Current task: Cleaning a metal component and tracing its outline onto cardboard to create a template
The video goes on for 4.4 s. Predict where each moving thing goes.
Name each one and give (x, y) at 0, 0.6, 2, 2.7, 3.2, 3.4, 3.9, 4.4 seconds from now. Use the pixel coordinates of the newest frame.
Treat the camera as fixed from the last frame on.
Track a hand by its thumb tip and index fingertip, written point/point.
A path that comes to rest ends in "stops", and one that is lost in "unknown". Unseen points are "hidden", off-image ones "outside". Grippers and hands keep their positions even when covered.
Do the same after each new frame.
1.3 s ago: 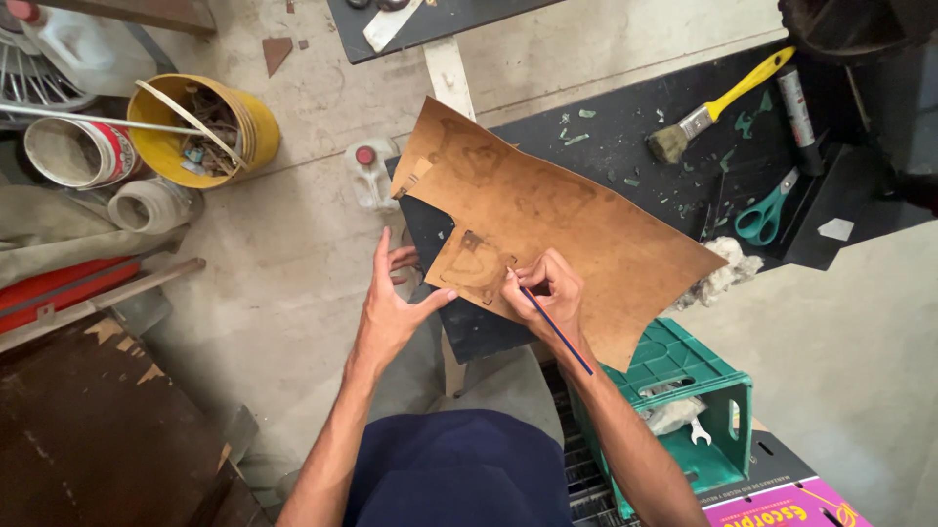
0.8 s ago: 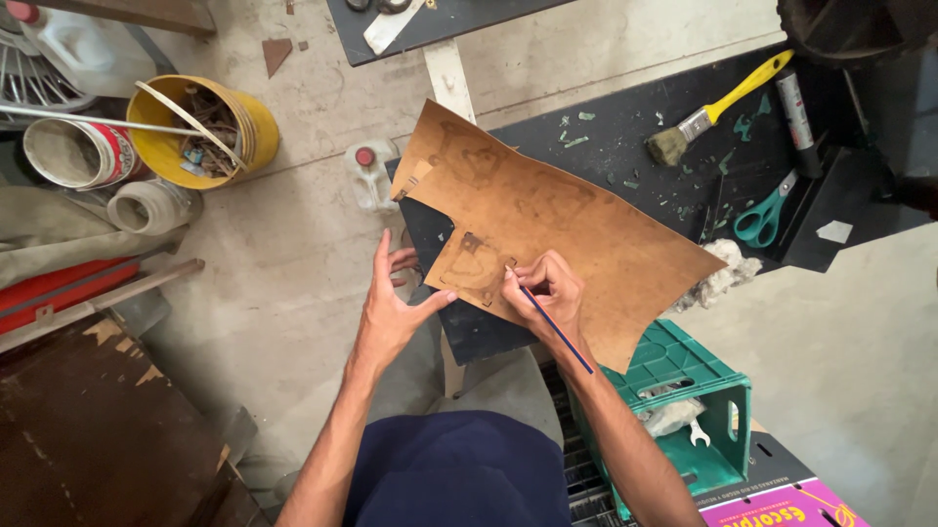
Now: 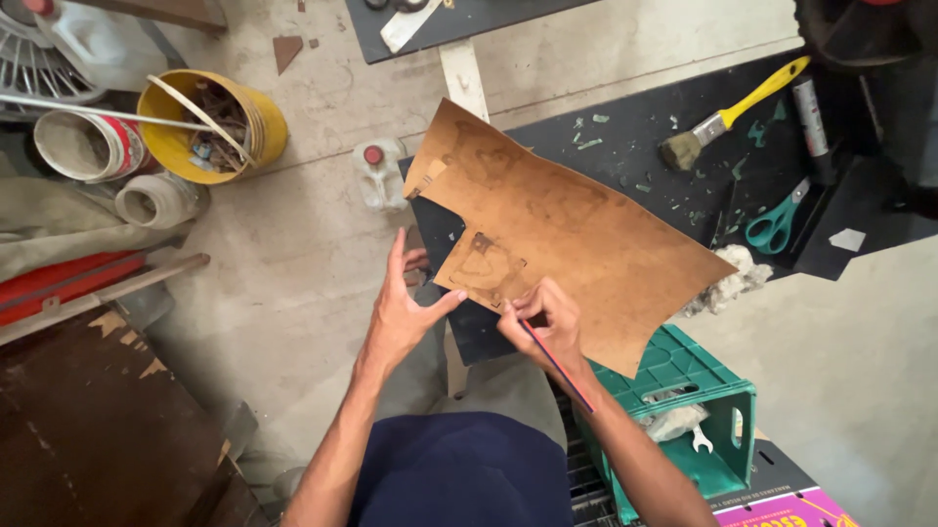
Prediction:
blue and red pencil: (553, 360) (537, 353) (541, 354) (539, 355) (597, 355) (588, 345) (519, 304) (517, 302)
left hand: (464, 297)/(399, 232) (464, 299)/(399, 231) (463, 298)/(397, 233) (462, 297)/(435, 269) stops
right hand: (506, 302)/(523, 318) (496, 302)/(512, 318) (497, 306)/(515, 320) (490, 300)/(506, 313) (547, 293)/(560, 310) (546, 285)/(561, 294) (480, 256)/(497, 267) (479, 253)/(498, 266)

